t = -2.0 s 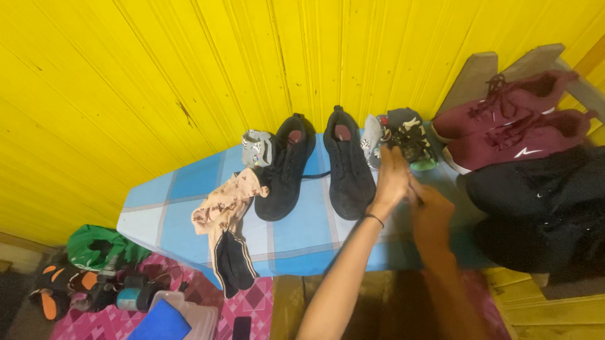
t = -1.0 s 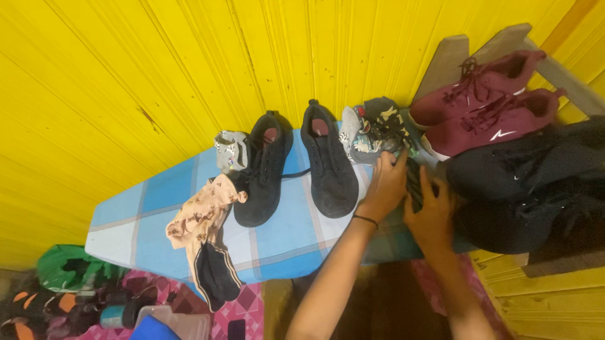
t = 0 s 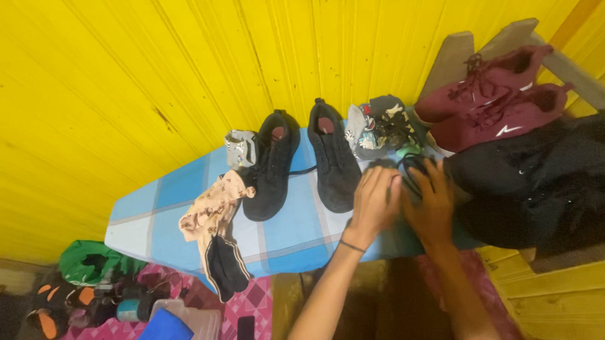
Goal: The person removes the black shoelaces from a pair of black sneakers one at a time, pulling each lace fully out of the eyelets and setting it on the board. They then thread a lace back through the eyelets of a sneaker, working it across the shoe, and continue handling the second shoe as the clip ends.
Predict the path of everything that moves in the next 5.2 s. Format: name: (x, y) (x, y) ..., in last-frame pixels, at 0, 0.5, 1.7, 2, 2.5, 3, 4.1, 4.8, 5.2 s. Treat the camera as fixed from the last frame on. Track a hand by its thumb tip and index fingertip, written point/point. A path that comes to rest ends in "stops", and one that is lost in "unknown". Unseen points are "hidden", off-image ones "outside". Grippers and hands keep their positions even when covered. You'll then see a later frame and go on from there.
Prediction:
black shoelace: (411, 173) (429, 177) stops
black sneaker with lace: (271, 166) (276, 160) (288, 148) (292, 149) (342, 137) (343, 146) (337, 156) stops
black sneaker without lace: (334, 158) (337, 155) (339, 150) (344, 136) (283, 127) (279, 158) (272, 163) stops
black shoelace: (276, 167) (276, 167) (276, 167) (276, 167) (276, 167) (276, 167) (324, 149) (328, 145) (321, 147)
left hand: (398, 179)/(396, 177) (286, 163)/(282, 154) (306, 183)/(262, 157) (316, 182)/(269, 155) (371, 164)/(328, 149) (375, 172)/(327, 154) (315, 135)/(309, 133) (334, 161)/(325, 143) (319, 164)/(320, 149)
right hand: (404, 187)/(414, 169) (347, 183)/(357, 162) (331, 201)/(348, 154) (337, 184)/(357, 146) (285, 181)/(296, 134) (271, 201)/(278, 159) (358, 146)/(356, 142) (350, 142)/(352, 135) (347, 154)/(343, 143)

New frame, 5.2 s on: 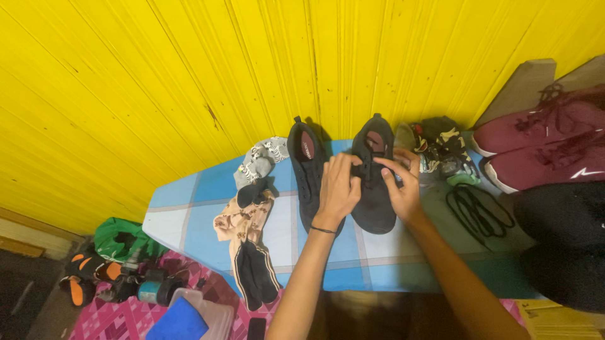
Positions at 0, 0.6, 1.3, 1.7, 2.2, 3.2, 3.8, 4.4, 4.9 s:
black shoelace: (375, 168) (393, 168) (398, 172) (399, 176) (397, 173) (374, 179) (373, 174) (351, 170) (375, 178)
left hand: (354, 178)/(358, 163) (354, 165)/(358, 164) (368, 181)/(366, 171) (365, 171)/(362, 170) (365, 181)/(362, 171) (377, 195)/(363, 182) (384, 198)/(360, 173) (338, 172)/(320, 148) (372, 186)/(370, 171)
right hand: (384, 171)/(381, 160) (416, 157)/(406, 157) (417, 154)/(411, 143) (439, 153)/(418, 152) (425, 159)/(419, 135) (376, 182)/(377, 174) (385, 188)/(386, 159) (394, 182)/(392, 169) (386, 185)/(383, 178)

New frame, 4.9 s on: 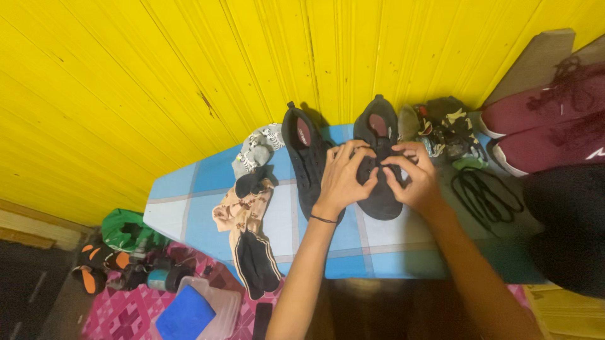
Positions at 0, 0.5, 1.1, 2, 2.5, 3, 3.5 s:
right hand: (389, 170)/(386, 163) (397, 163)/(400, 162) (392, 165)/(386, 156) (384, 161)/(387, 155) (378, 166)/(380, 160) (380, 165)/(380, 153) (388, 160)/(389, 156)

